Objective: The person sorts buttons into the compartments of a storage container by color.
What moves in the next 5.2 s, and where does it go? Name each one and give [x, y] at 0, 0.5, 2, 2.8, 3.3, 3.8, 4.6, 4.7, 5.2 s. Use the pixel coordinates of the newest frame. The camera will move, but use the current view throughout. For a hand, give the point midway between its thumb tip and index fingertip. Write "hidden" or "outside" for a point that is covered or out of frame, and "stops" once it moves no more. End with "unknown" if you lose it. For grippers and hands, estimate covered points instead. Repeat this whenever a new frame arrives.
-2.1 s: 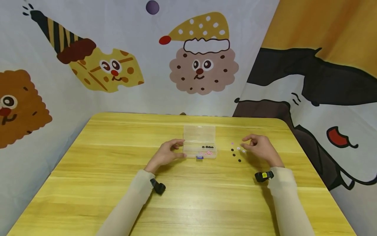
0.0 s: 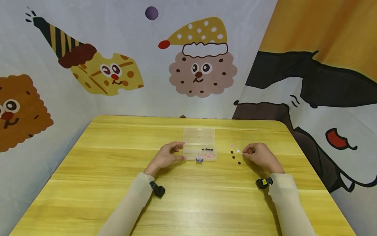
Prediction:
white button: [242, 153] [242, 154] [238, 150] [232, 151] [226, 151] [220, 150] [206, 148] [203, 148] [196, 149]
right hand: [244, 155] [244, 155] [240, 152] [234, 151] [228, 152] [222, 151] [207, 149] [205, 149] [197, 150]

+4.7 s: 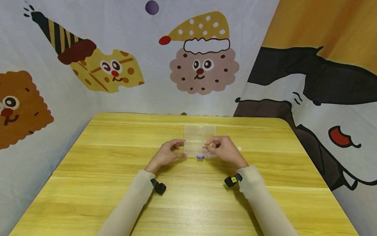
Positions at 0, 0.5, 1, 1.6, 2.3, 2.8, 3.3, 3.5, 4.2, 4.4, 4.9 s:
white button: [204, 146] [197, 147] [196, 148] [195, 151] stops
right hand: [206, 147] [198, 148] [196, 148] [203, 145] [217, 142] [228, 141] [236, 142] [239, 143] [241, 149] stops

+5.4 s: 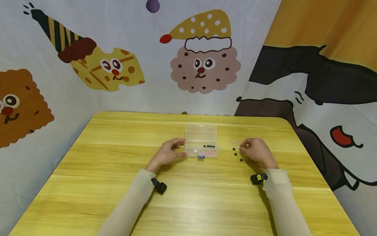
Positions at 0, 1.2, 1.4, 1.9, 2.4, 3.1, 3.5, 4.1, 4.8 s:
white button: [240, 148] [240, 149] [240, 149] [239, 149] [239, 148] [237, 144] [233, 143] [228, 143] [219, 143]
right hand: [242, 148] [241, 150] [241, 150] [241, 150] [241, 149] [239, 144] [235, 144] [230, 143] [221, 144]

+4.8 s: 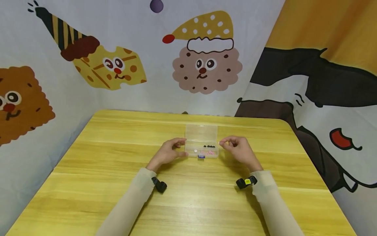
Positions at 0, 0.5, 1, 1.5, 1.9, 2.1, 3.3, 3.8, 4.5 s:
white button: [220, 143] [210, 144] [203, 144] [207, 146] hidden hidden hidden hidden [209, 154]
right hand: [221, 144] [211, 145] [205, 145] [209, 146] [211, 150] [212, 152] [212, 154] stops

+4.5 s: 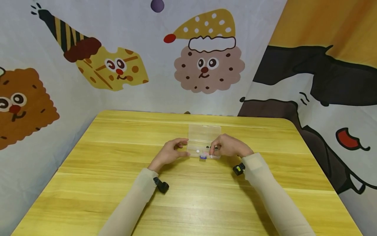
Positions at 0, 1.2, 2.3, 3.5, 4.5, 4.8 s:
white button: [211, 154] [205, 147] [200, 153] stops
right hand: [213, 155] [207, 148] [212, 142] [234, 142] [238, 150] [238, 150]

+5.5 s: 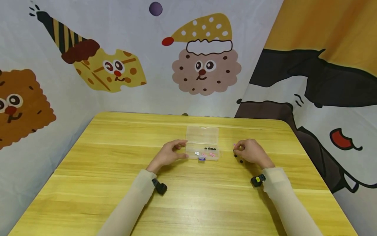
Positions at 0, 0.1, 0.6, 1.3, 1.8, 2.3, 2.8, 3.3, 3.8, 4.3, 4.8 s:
black button: [234, 150] [234, 150] [234, 150] [231, 147] [227, 146] [220, 144] [214, 143] [208, 142] [204, 141] [203, 147] [203, 147]
right hand: [235, 152] [235, 152] [235, 152] [232, 149] [229, 147] [222, 145] [216, 145] [210, 144] [206, 142] [207, 142] [214, 140]

